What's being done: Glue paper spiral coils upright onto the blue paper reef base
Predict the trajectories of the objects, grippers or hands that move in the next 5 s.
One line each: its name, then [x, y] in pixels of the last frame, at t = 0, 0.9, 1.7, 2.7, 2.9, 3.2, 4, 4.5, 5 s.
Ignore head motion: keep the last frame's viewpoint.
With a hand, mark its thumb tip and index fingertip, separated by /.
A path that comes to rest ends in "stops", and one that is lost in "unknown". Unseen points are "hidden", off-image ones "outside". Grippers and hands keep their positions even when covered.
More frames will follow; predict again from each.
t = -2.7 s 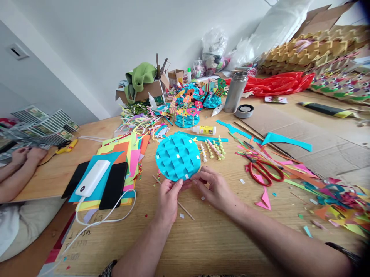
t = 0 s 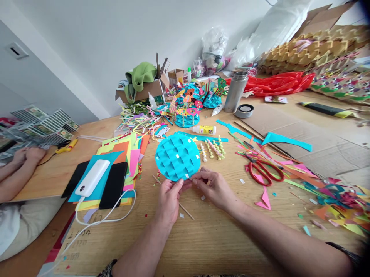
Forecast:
round blue paper reef base: [178, 158] [178, 158] [177, 158] [177, 157] [172, 156] [169, 156] [185, 163] [179, 156] [177, 156]
small white tape backing square: [187, 175] [187, 176] [187, 175] [189, 174] [190, 177] [200, 187] [200, 187] [200, 187] hidden
small white tape backing square: [198, 156] [198, 157] [197, 156] [196, 156] [191, 154] [189, 153] [203, 170] [189, 174] [186, 175]
small white tape backing square: [190, 140] [190, 141] [188, 141] [188, 140] [183, 139] [180, 138] [203, 154] [200, 159] [197, 160]
left hand: [186, 178]/[185, 170] [186, 178]/[185, 171] [187, 178]/[185, 172] [186, 178]/[184, 171] [181, 176]/[180, 169] [179, 175]/[177, 169] [177, 178]/[180, 174] [187, 178]/[188, 174] [185, 177]/[186, 173]
right hand: [193, 179]/[188, 181] [194, 181]/[187, 182] [191, 179]/[187, 181] [193, 177]/[189, 179] [194, 179]/[190, 181] [199, 186]/[194, 189] [206, 162]/[204, 163] [197, 171]/[193, 173] [193, 180]/[189, 182]

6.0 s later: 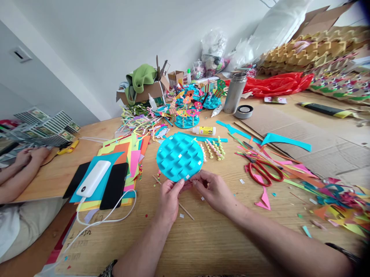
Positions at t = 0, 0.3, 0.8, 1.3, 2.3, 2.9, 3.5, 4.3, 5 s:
round blue paper reef base: [180, 158] [180, 158] [179, 159] [179, 159] [179, 158] [179, 158] [179, 158] [178, 158] [171, 157]
small white tape backing square: [188, 176] [188, 177] [188, 176] [188, 176] [187, 176] [188, 177] [188, 176] [187, 176] [195, 190]
small white tape backing square: [199, 162] [199, 162] [198, 161] [198, 161] [198, 161] [199, 161] [198, 161] [198, 160] [190, 158]
left hand: [187, 178]/[189, 173] [188, 178]/[189, 174] [187, 178]/[189, 175] [188, 179]/[189, 174] [187, 178]/[189, 173] [187, 179]/[189, 173] [188, 178]/[190, 174] [187, 178]/[189, 175] [180, 175]/[180, 172]
right hand: [194, 182]/[189, 185] [193, 180]/[188, 185] [192, 179]/[188, 183] [191, 179]/[189, 182] [190, 180]/[188, 182] [192, 180]/[188, 183] [191, 178]/[187, 181] [191, 178]/[189, 181] [200, 187]/[195, 189]

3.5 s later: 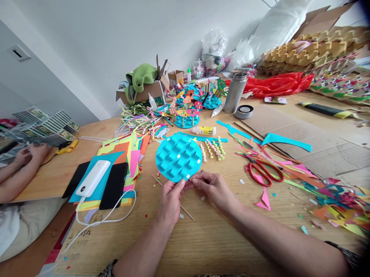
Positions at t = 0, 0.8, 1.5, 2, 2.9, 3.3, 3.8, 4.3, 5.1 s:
round blue paper reef base: [179, 158] [178, 158] [171, 157] [180, 161] [173, 161] stops
small white tape backing square: [188, 176] [187, 176] [195, 190] stops
small white tape backing square: [198, 161] [198, 160] [190, 158] [198, 168] [187, 175] stops
left hand: [188, 179]/[190, 174] [187, 178]/[189, 175] [180, 175]/[180, 172] [179, 179]/[182, 177] [185, 177]/[184, 171] [186, 178]/[185, 173] stops
right hand: [191, 178]/[188, 182] [192, 178]/[189, 181] [201, 187]/[196, 190] [207, 161]/[205, 163] [193, 175]/[191, 177] [191, 179]/[188, 182] stops

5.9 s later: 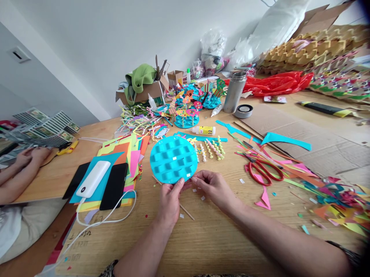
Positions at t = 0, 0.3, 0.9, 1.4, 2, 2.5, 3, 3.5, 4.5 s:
round blue paper reef base: [173, 160] [174, 160] [175, 160] [172, 160] [166, 159] [166, 159] [167, 160] [177, 163] [180, 157]
small white tape backing square: [188, 175] [189, 175] [189, 175] [190, 174] [192, 184] [190, 179] [200, 184] stops
left hand: [186, 177]/[187, 172] [188, 178]/[188, 173] [187, 178]/[187, 174] [185, 178]/[185, 172] [179, 175]/[179, 171] [178, 175]/[178, 171] [178, 176]/[178, 172] [182, 180]/[185, 177] [184, 177]/[183, 171]
right hand: [191, 177]/[191, 184] [191, 177]/[190, 183] [194, 177]/[190, 182] [194, 175]/[192, 181] [196, 187]/[195, 189] [201, 189]/[189, 184] [209, 185]/[202, 188] [210, 158]/[207, 159] [201, 165]/[201, 170]

